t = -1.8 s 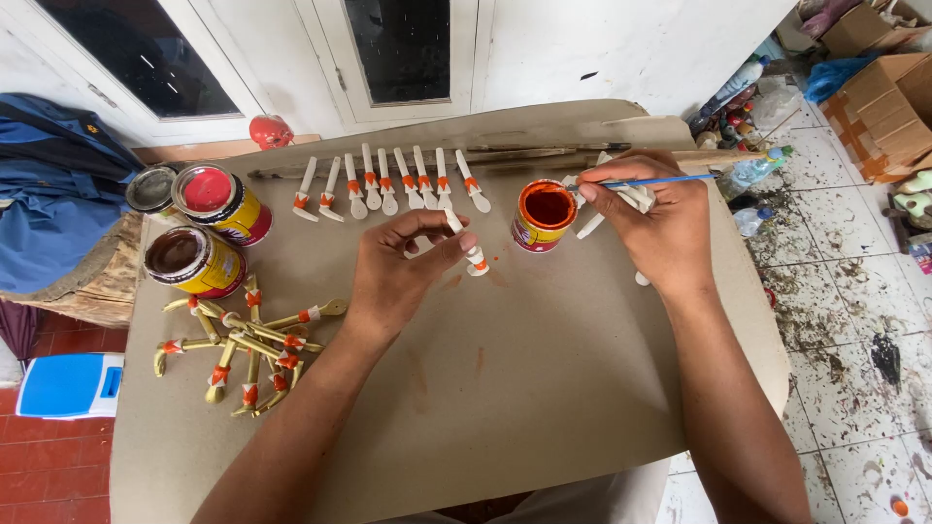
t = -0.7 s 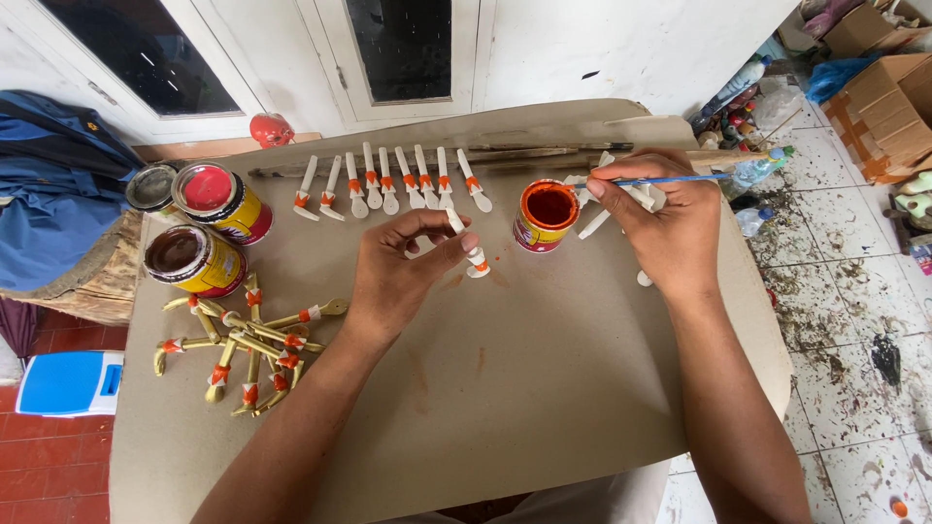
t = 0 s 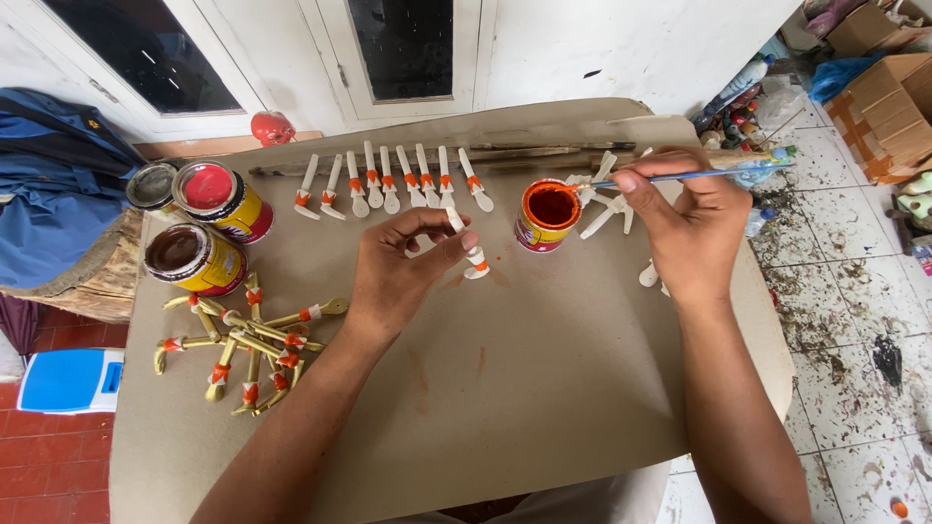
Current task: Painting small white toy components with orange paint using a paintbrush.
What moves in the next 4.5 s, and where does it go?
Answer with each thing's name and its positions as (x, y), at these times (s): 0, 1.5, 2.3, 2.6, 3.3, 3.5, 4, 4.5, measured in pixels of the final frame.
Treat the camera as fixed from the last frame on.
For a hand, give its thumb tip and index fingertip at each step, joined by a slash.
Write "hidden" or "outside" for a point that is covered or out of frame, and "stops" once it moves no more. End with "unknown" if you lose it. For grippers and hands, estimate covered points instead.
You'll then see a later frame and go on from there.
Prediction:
blue-handled paintbrush: (677, 176) (622, 294) (619, 301) stops
white toy limb with orange band: (466, 243) (481, 262) stops
left hand: (474, 239)/(463, 228) (489, 257)/(488, 240) stops
right hand: (621, 176)/(633, 177) (544, 297)/(561, 295) (541, 297)/(564, 303) stops

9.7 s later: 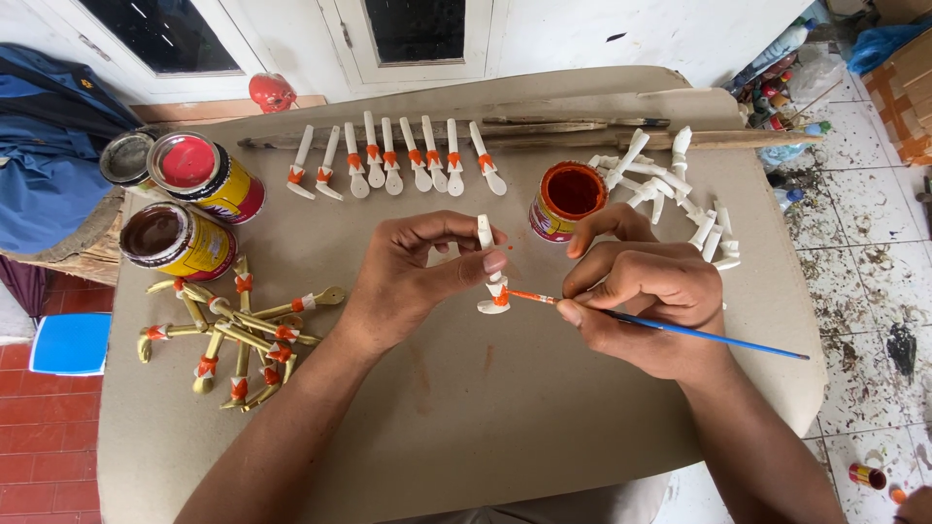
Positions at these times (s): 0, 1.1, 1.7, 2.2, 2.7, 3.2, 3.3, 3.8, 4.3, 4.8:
right hand: (559, 304)/(585, 319) (563, 303)/(584, 318) (567, 306)/(625, 315) (552, 309)/(601, 319) (552, 311)/(606, 317) (552, 309)/(605, 320) (552, 309)/(605, 317) (553, 308)/(607, 318) (566, 309)/(620, 317) (566, 309)/(617, 319)

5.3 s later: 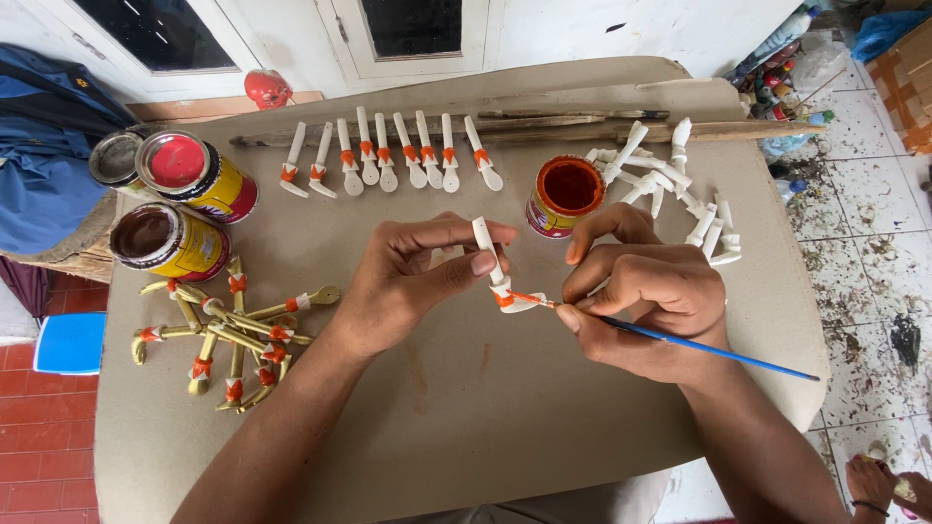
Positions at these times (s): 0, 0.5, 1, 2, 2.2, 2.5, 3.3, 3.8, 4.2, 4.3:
blue-handled paintbrush: (661, 336) (666, 338) (660, 337) (664, 341) (661, 345) (660, 344) (653, 349) (647, 350) (653, 346) (650, 354)
right hand: (556, 312)/(609, 320) (559, 314)/(615, 321) (555, 310)/(613, 320) (557, 311)/(611, 322) (554, 315)/(606, 328) (551, 315)/(610, 328) (550, 327)/(588, 326) (545, 324)/(590, 326) (549, 323)/(594, 325) (544, 329)/(592, 332)

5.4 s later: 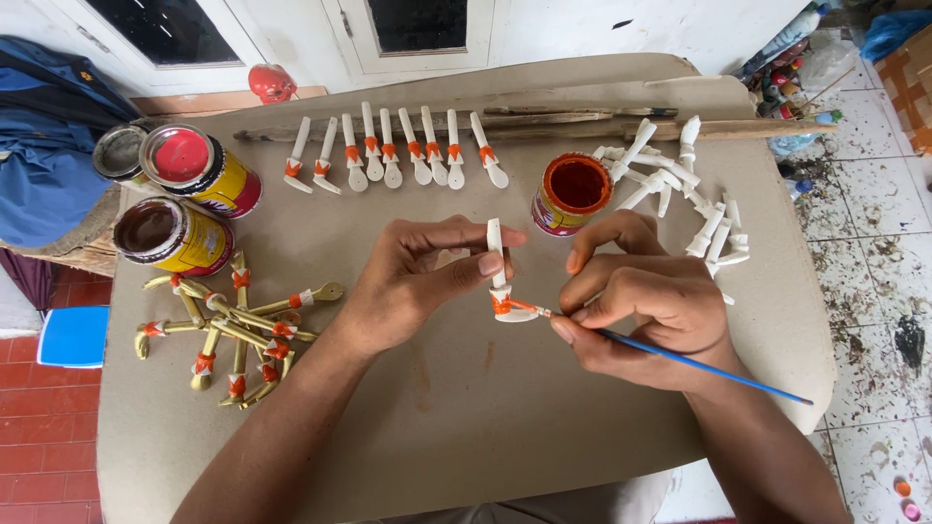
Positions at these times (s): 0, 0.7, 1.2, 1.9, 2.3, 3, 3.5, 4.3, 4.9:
right hand: (551, 322)/(602, 329) (551, 321)/(608, 328) (554, 319)/(607, 326) (549, 321)/(604, 326) (554, 320)/(609, 325) (553, 325)/(609, 330) (547, 322)/(606, 333) (561, 321)/(622, 331) (557, 317)/(617, 328)

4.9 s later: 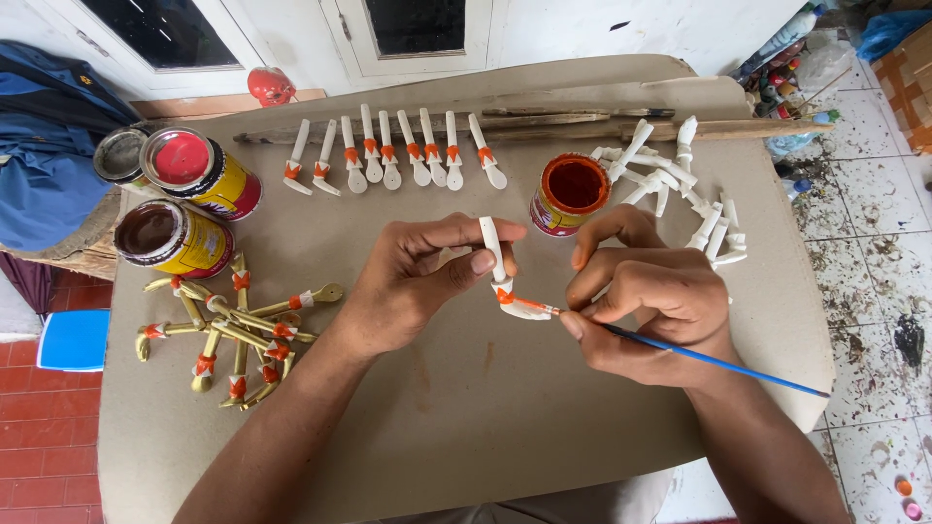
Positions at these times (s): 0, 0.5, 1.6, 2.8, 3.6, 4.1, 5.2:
right hand: (556, 316)/(615, 326) (573, 314)/(629, 323) (560, 317)/(618, 324) (560, 313)/(619, 325) (560, 321)/(585, 313) (553, 323)/(583, 320) (556, 326)/(593, 327)

